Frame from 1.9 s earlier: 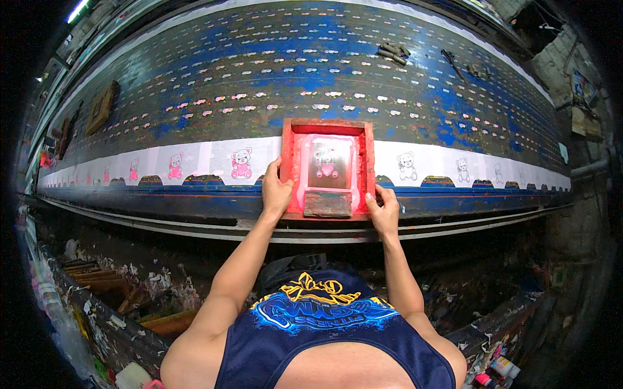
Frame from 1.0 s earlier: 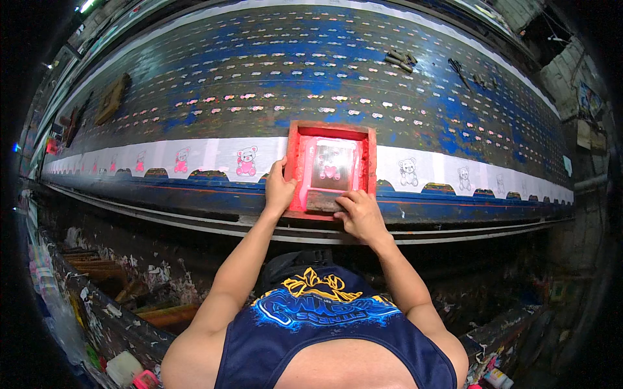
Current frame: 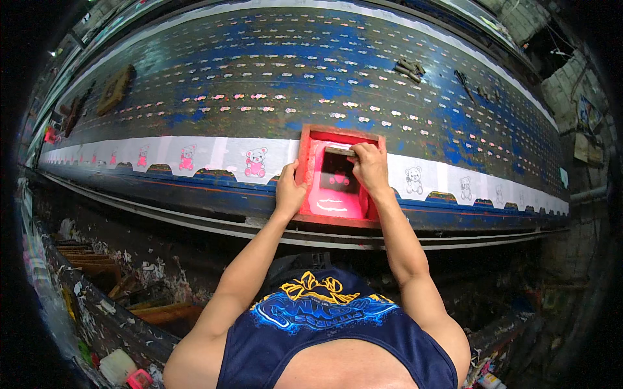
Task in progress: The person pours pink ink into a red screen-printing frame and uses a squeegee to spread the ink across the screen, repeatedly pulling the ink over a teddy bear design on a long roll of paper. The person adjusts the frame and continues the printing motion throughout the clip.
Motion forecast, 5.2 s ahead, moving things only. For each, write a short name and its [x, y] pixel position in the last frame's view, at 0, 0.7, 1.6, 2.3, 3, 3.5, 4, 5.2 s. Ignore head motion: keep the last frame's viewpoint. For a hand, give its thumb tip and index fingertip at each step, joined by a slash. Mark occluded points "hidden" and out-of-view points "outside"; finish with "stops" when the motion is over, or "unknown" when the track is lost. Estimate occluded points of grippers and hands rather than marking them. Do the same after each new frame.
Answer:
red screen-printing frame: [341, 176] [341, 177] [367, 176] [406, 185] [402, 185] [404, 185] [405, 184] [414, 183]
wooden squeegee: [344, 152] [339, 204] [348, 209] [348, 209] [404, 214] [406, 209] [407, 165] [410, 215]
left hand: [303, 183]/[296, 161] [304, 183]/[298, 162] [329, 181]/[322, 159] [370, 191]/[366, 170] [372, 192]/[366, 171] [374, 191]/[368, 171] [374, 191]/[368, 172] [382, 190]/[378, 168]
right hand: [356, 156]/[352, 150] [352, 213]/[347, 202] [401, 205]/[407, 196] [434, 211]/[437, 202] [411, 234]/[417, 214] [422, 214]/[419, 206] [421, 171]/[418, 165] [440, 208]/[443, 202]

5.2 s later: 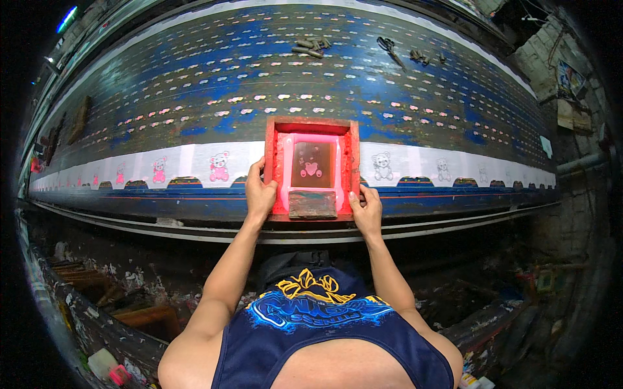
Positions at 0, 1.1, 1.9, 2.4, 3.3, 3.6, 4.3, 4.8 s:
red screen-printing frame: [311, 168] [377, 172] [375, 172] [377, 172] [375, 173] [410, 168] [432, 173] [433, 173]
wooden squeegee: [312, 204] [312, 204] [369, 203] [364, 144] [386, 202] stops
left hand: [274, 181]/[267, 157] [338, 183]/[331, 163] [341, 183]/[334, 163] [341, 182]/[335, 162] [340, 183]/[333, 162] [376, 180]/[369, 157] [404, 182]/[397, 161] [405, 182]/[399, 162]
right hand: [350, 193]/[358, 185] [410, 196]/[414, 186] [396, 205]/[391, 196] [391, 149]/[388, 144] [408, 193]/[413, 186] [437, 191]/[440, 183] [455, 195]/[457, 185] [455, 196]/[458, 186]

